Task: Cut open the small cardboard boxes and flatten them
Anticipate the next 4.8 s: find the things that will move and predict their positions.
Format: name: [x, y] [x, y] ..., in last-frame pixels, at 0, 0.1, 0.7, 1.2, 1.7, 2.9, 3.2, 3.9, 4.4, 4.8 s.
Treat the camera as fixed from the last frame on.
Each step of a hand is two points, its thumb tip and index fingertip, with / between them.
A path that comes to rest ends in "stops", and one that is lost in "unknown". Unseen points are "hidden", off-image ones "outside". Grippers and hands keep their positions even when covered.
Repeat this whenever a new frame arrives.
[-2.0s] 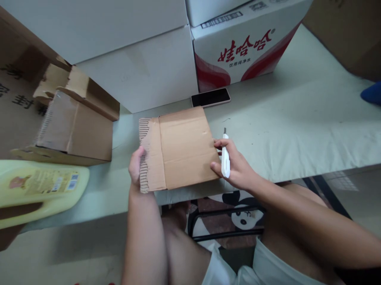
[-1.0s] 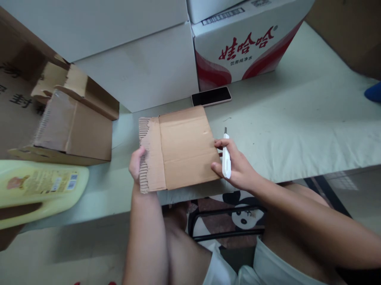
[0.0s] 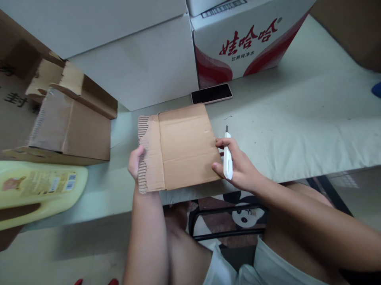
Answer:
small brown cardboard box with torn flap: [179, 147] [179, 147] [178, 147] [178, 147] [178, 147] [178, 146] [180, 145] [176, 139] stops
white utility knife: [227, 156] [227, 156] [227, 156] [227, 156] [228, 156] [228, 154] [233, 149] [258, 170] [238, 158] [239, 156]
left hand: [141, 144]/[146, 134] [142, 144]/[146, 135] [141, 144]/[149, 136] [141, 144]/[146, 135] [141, 144]/[146, 136] [133, 146]/[150, 135] [152, 154]/[153, 141] [154, 151]/[158, 139] [158, 152]/[161, 136] [158, 152]/[161, 137]
right hand: [211, 168]/[216, 147] [211, 168]/[216, 147] [211, 168]/[216, 148] [211, 168]/[216, 148] [210, 168]/[216, 147] [212, 165]/[217, 145] [216, 156]/[222, 140] [245, 164]/[226, 165] [209, 168]/[209, 167] [213, 164]/[215, 163]

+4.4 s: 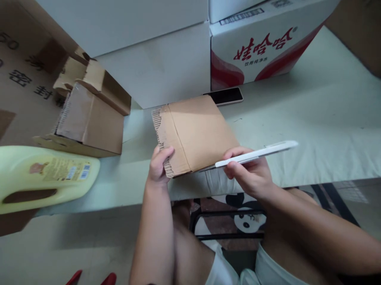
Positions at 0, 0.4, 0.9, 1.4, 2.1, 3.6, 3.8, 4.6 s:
small brown cardboard box with torn flap: [192, 136] [191, 136] [192, 135] [193, 133] [194, 133] [182, 133] [182, 133] [184, 130]
white utility knife: [253, 155] [254, 153] [252, 153] [261, 148] [271, 135] [232, 142] [228, 140] [235, 156]
left hand: [173, 146]/[175, 133] [173, 146]/[175, 133] [175, 146]/[175, 133] [179, 147]/[179, 140] [178, 146]/[175, 141] [153, 142]/[155, 146] [153, 141]/[155, 144] [155, 139]/[159, 140]
right hand: [224, 163]/[223, 163] [227, 159]/[228, 160] [225, 157]/[227, 159] [233, 153]/[235, 155] [247, 138]/[252, 141] [229, 152]/[231, 149] [229, 149]/[227, 143] [225, 154]/[221, 146]

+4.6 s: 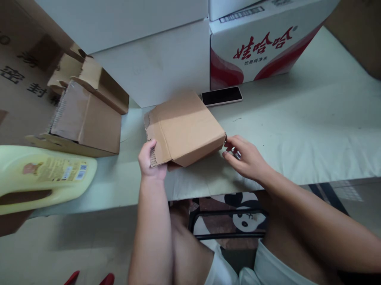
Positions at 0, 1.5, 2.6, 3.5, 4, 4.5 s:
small brown cardboard box with torn flap: [183, 130] [186, 127] [196, 123] [192, 125] [189, 126] [188, 126]
left hand: [154, 139]/[158, 139] [152, 139]/[156, 137] [167, 143]/[171, 146] [160, 141]/[164, 138] [157, 139]/[160, 140] [159, 139]/[161, 138]
right hand: [225, 154]/[221, 146] [224, 149]/[220, 137] [223, 141]/[233, 112] [219, 137]/[233, 111] [226, 132]/[232, 120] [226, 133]/[232, 125]

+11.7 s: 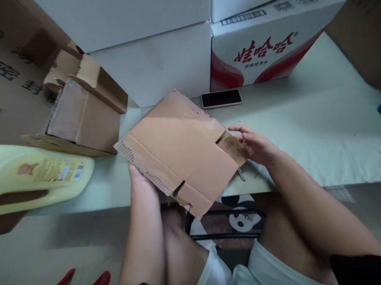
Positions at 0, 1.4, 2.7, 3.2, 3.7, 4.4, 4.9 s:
small brown cardboard box with torn flap: [182, 150] outside hidden hidden hidden hidden hidden
white utility knife: [239, 168] [239, 168] [34, 162] [148, 184] [219, 186] [237, 155] [211, 177]
narrow taped brown cardboard box: [80, 120] [80, 120] [80, 120] [149, 142] [190, 162] [183, 161] [171, 170]
left hand: [135, 142]/[149, 136] [143, 142]/[146, 140] [58, 183]/[65, 186] [44, 185]/[54, 180] [135, 148]/[116, 137] [137, 143]/[141, 138] [107, 147]/[121, 151]
right hand: [241, 134]/[230, 130] outside [81, 152]/[58, 138] [152, 171]/[149, 160] [208, 171]/[211, 152] [216, 150]/[212, 152] [201, 184]/[194, 153]

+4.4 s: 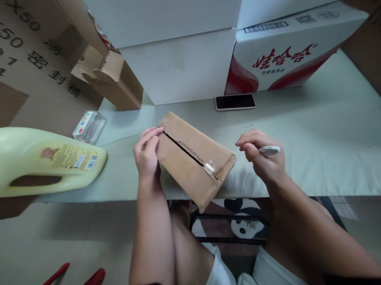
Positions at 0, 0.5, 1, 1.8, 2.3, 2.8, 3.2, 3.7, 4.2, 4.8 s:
white utility knife: [267, 150] [243, 169] [246, 179] [238, 169] [239, 166] stops
narrow taped brown cardboard box: [193, 159] [184, 166] [188, 168] [189, 161] [192, 160] stops
left hand: [157, 136]/[161, 131] [133, 136]/[144, 141] [129, 137]/[144, 140] [149, 136]/[159, 133] [158, 136]/[164, 134] stops
right hand: [239, 146]/[233, 149] [223, 178]/[217, 148] [230, 205]/[216, 155] [219, 176]/[212, 161] [219, 170]/[214, 153] [219, 169]/[214, 153] [219, 168]/[215, 153] stops

